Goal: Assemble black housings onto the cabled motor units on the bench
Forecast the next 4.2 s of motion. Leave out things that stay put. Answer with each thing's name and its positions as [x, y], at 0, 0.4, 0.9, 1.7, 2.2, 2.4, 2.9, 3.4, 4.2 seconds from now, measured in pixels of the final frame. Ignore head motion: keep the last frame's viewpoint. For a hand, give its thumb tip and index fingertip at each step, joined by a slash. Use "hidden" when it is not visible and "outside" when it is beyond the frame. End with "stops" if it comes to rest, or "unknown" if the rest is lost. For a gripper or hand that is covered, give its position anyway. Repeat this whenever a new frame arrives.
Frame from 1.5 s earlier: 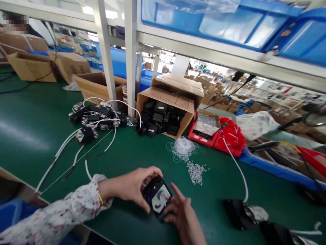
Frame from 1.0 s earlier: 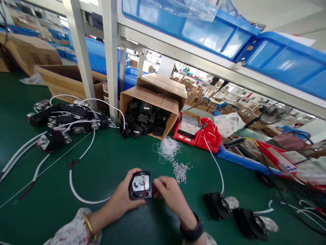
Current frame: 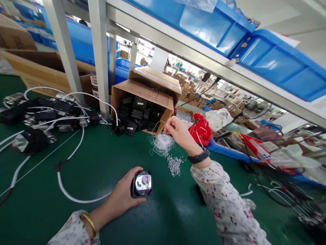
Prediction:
motor valve unit with white cable: [142, 184] [142, 184] [151, 185] [146, 187] [152, 187] stops
thin white gasket ring: [158, 129] [175, 192] [174, 194] [142, 202] [153, 188] stops
left hand: [142, 199]/[143, 170] [144, 196]/[142, 170] [154, 199]/[151, 172] [156, 203]/[152, 174] [155, 205]/[152, 172] [153, 202]/[149, 170] [151, 202]/[147, 182] [151, 202]/[145, 171] [150, 201]/[147, 178]
right hand: [167, 126]/[168, 128] [183, 182]/[185, 180] [178, 185]/[179, 187] [153, 189]/[154, 192] [163, 176]/[162, 178] [162, 175]/[160, 177] [151, 173]/[147, 177] [152, 172]/[152, 175] [152, 170]/[151, 175]

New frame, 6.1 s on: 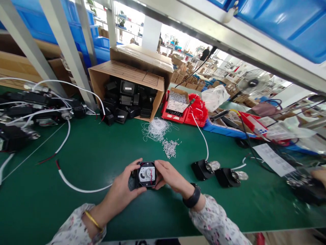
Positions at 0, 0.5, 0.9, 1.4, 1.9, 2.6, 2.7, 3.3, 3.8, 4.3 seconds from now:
black housing cover: hidden hidden hidden hidden hidden hidden hidden hidden [116, 115] [180, 186]
left hand: [142, 186]/[140, 168] [143, 186]/[140, 168] [142, 179]/[139, 161] [139, 165]/[144, 157] [140, 178]/[141, 153] [136, 178]/[141, 153] [137, 180]/[141, 153] [143, 183]/[143, 153] [147, 186]/[148, 159] [145, 189]/[145, 156]
right hand: [154, 161]/[150, 169] [153, 160]/[150, 164] [154, 165]/[149, 168] [156, 168]/[155, 158] [153, 179]/[155, 157] [149, 183]/[154, 157] [147, 184]/[154, 158] [160, 158]/[159, 146] [121, 119]/[120, 123] [178, 170]/[179, 178]

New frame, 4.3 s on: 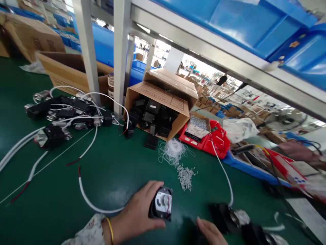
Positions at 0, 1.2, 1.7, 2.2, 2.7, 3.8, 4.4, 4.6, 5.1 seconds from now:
motor valve unit with white cable: [162, 203] [161, 210] [155, 225] [154, 226] [153, 225] [169, 234] [172, 234] stops
black housing cover: [200, 237] [166, 206] [150, 227] [152, 231] [151, 230] outside outside stops
left hand: [160, 228]/[164, 184] [163, 227]/[166, 189] [159, 237]/[159, 207] [156, 243]/[151, 209] [154, 238]/[151, 208] outside/[165, 223] [177, 182]/[181, 171] [182, 183]/[184, 175] [177, 180]/[180, 182]
right hand: [198, 213]/[197, 222] [173, 220]/[166, 208] outside/[156, 218] outside/[157, 218] outside/[156, 217] [197, 213]/[194, 202] [193, 188]/[193, 189] [190, 187]/[192, 187] [193, 187]/[194, 188]

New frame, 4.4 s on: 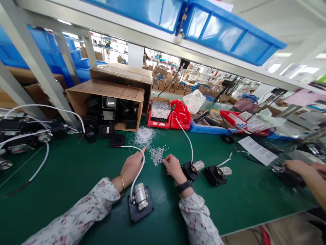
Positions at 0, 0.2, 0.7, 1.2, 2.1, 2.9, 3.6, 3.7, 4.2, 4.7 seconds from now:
left hand: [144, 161]/[147, 151] [151, 160]/[152, 153] [147, 160]/[151, 160] [138, 174]/[143, 172] [128, 192]/[132, 195] [143, 155]/[145, 158] [148, 156]/[148, 161] [148, 155]/[148, 159] [121, 199]/[124, 200] [125, 230]/[132, 229]

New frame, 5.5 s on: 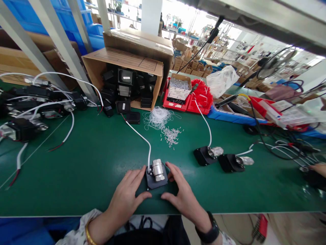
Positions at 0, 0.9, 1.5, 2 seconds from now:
left hand: [150, 191]/[147, 167] [149, 190]/[148, 166] [139, 176]/[141, 173] [138, 167]/[142, 171]
right hand: [162, 194]/[168, 164] [163, 193]/[162, 161] [165, 190]/[165, 157] [157, 189]/[159, 161]

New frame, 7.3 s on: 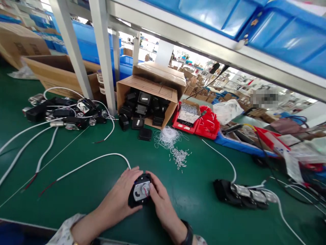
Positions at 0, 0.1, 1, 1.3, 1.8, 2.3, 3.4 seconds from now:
motor valve unit with white cable: [141, 190] [142, 188] [139, 182] [139, 180] [143, 181] [158, 183] [156, 183]
thin white gasket ring: hidden hidden [166, 131] [180, 167] [186, 205] [185, 206] [154, 184]
left hand: [135, 203]/[141, 175] [137, 201]/[142, 173] [135, 195]/[137, 168] [139, 191]/[139, 166] [146, 192]/[142, 168] [160, 196]/[160, 170] [159, 203]/[157, 170]
right hand: [151, 185]/[148, 174] [157, 176]/[154, 167] [172, 125]/[173, 127] [185, 159]/[188, 163] [195, 191]/[196, 190] [178, 199]/[178, 196] [164, 180]/[165, 185]

